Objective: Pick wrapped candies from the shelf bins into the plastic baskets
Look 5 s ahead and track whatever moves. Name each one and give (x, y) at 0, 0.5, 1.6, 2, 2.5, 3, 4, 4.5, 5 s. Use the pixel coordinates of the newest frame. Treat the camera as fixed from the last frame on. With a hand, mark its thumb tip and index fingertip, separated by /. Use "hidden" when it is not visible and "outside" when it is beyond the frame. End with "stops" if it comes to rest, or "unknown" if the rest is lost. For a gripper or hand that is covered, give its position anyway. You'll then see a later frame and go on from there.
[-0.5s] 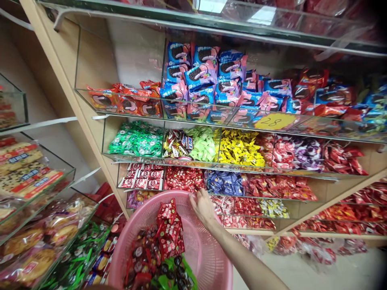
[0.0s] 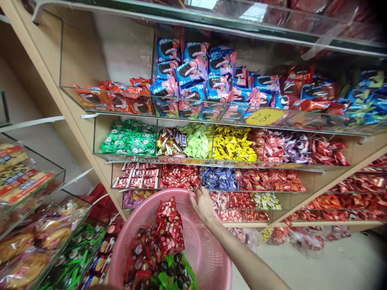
pink plastic basket: (171, 246) (168, 249) (173, 241) (175, 238) (175, 236) (174, 241) stops
red wrapped candy: hidden hidden hidden (190, 178) (189, 185) (177, 193) (172, 203) (166, 209) (161, 209)
right hand: (191, 193)/(193, 195) (189, 192)/(191, 195) (191, 180)/(190, 179) (191, 175)/(188, 175) (189, 178)/(192, 182) (183, 189)/(184, 190) (176, 203)/(175, 200) (165, 221)/(163, 206) (158, 219)/(158, 202)

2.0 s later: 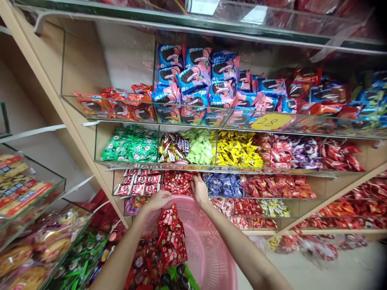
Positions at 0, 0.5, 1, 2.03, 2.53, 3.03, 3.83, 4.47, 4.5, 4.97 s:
red wrapped candy: (193, 184) (192, 193) (180, 200) (175, 212) (168, 218) (163, 218) (166, 212) stops
right hand: (194, 181)/(191, 181) (193, 186)/(196, 189) (186, 197)/(187, 198) (179, 212)/(178, 209) (168, 231)/(165, 215) (161, 229)/(160, 211) (172, 209)/(167, 199) (196, 188)/(195, 187) (197, 188)/(196, 187) (196, 183)/(197, 184)

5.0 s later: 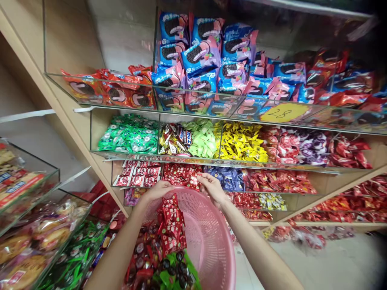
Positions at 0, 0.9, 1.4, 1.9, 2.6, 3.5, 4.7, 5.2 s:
red wrapped candy: (200, 185) (180, 201) (172, 196) (165, 198) (153, 205) hidden hidden hidden
left hand: (177, 187)/(172, 192) (175, 183)/(173, 189) (174, 180)/(175, 187) unknown
right hand: (197, 177)/(198, 178) (181, 199)/(182, 194) (169, 201)/(170, 187) (161, 202)/(161, 196) (156, 209)/(150, 205) (170, 192)/(164, 191) (190, 176)/(188, 177) (192, 173)/(193, 177)

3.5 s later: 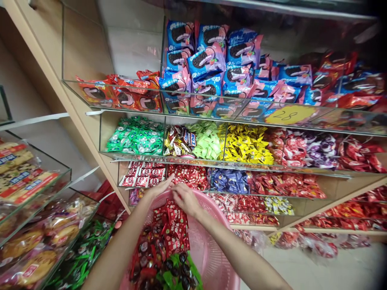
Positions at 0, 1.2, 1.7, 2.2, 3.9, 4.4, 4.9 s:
red wrapped candy: hidden (197, 180) (193, 186) (172, 195) hidden hidden hidden
red wrapped candy: hidden hidden hidden hidden (174, 197) (164, 197) (162, 199)
right hand: (174, 193)/(168, 192) (194, 177)/(192, 178) (196, 175)/(197, 178) (178, 185)/(179, 185) (176, 204)/(172, 191) (168, 202)/(162, 197) (168, 201)/(161, 192)

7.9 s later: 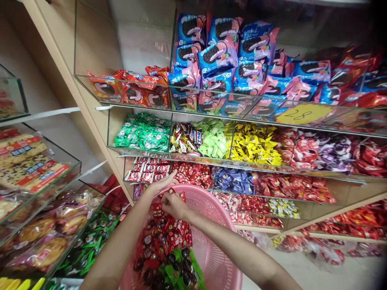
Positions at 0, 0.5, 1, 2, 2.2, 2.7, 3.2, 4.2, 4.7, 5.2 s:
red wrapped candy: hidden hidden (190, 175) (192, 184) (193, 188) (189, 198) (189, 200) (184, 198) (183, 201) (179, 203)
right hand: (165, 206)/(163, 207) (169, 203)/(167, 202) (190, 175)/(187, 175) (197, 182)/(197, 183) (200, 182)/(200, 183) (192, 189)/(191, 190) (191, 191)/(186, 190) (185, 201)/(185, 194) (183, 204)/(184, 197) (177, 206)/(177, 196)

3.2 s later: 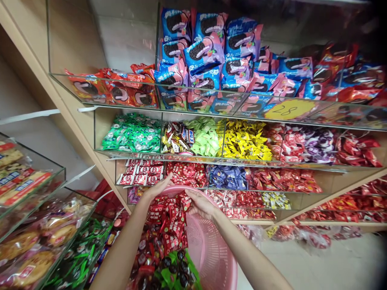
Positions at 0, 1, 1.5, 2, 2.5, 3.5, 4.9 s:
red wrapped candy: (184, 201) (179, 199) (178, 202) (174, 204) (173, 204) (171, 209) (172, 208)
right hand: (185, 191)/(180, 191) (180, 202)/(180, 195) (178, 205)/(179, 198) (172, 207)/(172, 198) (170, 207)/(170, 196) (171, 218)/(166, 202) (196, 174)/(195, 171)

